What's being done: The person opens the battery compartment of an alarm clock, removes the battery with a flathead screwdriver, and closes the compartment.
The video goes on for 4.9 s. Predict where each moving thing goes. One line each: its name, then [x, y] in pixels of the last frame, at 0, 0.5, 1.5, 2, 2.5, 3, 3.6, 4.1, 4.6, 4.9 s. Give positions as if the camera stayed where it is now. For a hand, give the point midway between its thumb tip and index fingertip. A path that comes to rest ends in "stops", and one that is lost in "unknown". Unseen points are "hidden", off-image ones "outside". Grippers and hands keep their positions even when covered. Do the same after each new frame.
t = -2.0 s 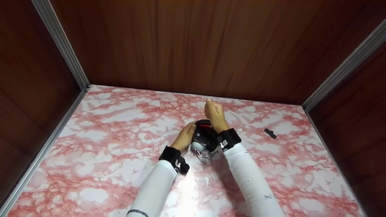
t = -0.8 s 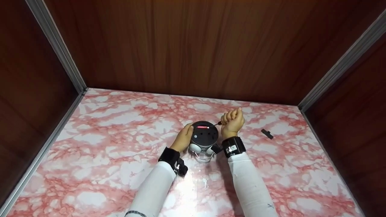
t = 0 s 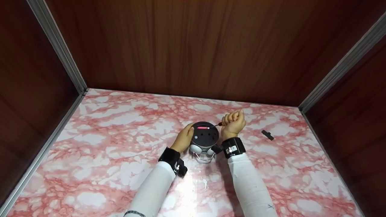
yellow-handled flathead screwdriver: [228, 122] [228, 122] [226, 117] [229, 120] [230, 120] [234, 121] [243, 120] [240, 123] [238, 126] [239, 128]
right hand: [241, 113] [242, 114] [242, 109] [244, 112] [245, 111] [249, 112] [253, 114] [242, 119] [237, 126] [237, 129]

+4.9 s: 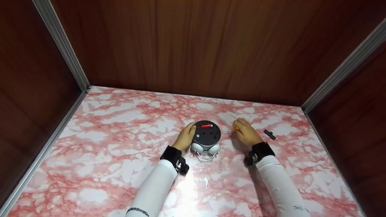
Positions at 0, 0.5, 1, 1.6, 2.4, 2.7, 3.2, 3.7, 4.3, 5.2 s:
yellow-handled flathead screwdriver: [241, 127] [245, 129] [253, 128] stops
right hand: [238, 128] [239, 132] [248, 130] [250, 131] [250, 131] [249, 130] [242, 124] [220, 127] [212, 133] [211, 131]

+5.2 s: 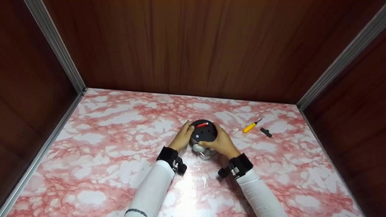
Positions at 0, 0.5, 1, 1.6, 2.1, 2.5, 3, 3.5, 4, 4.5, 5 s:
red AA battery: [203, 125] [198, 130] [198, 131] stops
right hand: [208, 130] [209, 133] [211, 133] [208, 129] [200, 128] stops

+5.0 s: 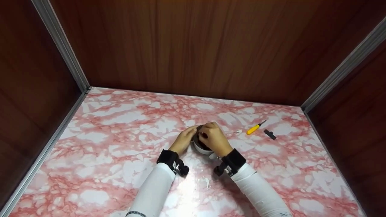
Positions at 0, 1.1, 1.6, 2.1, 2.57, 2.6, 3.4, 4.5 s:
red AA battery: [202, 134] [225, 129] [234, 128] [240, 126] [243, 125] [243, 125] [245, 124] hidden
right hand: [203, 132] [225, 126] [234, 126] [239, 125] [244, 125] stops

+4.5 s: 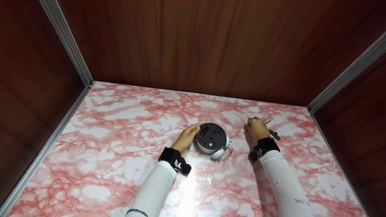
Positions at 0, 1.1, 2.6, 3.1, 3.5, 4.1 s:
right hand: [250, 124] [251, 122] [227, 139] [227, 144] [225, 148] [219, 153]

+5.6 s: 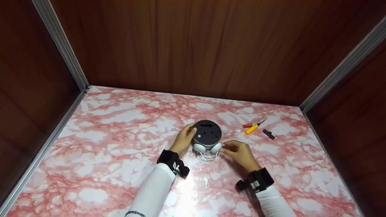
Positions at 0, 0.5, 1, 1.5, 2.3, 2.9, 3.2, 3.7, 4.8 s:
black battery compartment cover: [268, 134] [268, 134] [268, 133] [267, 133] [264, 133] [256, 131] [249, 130] [237, 127] [217, 122]
right hand: [225, 146] [252, 138] [271, 129] [270, 131] [268, 130] [259, 128] [253, 126] [242, 123] [222, 117]

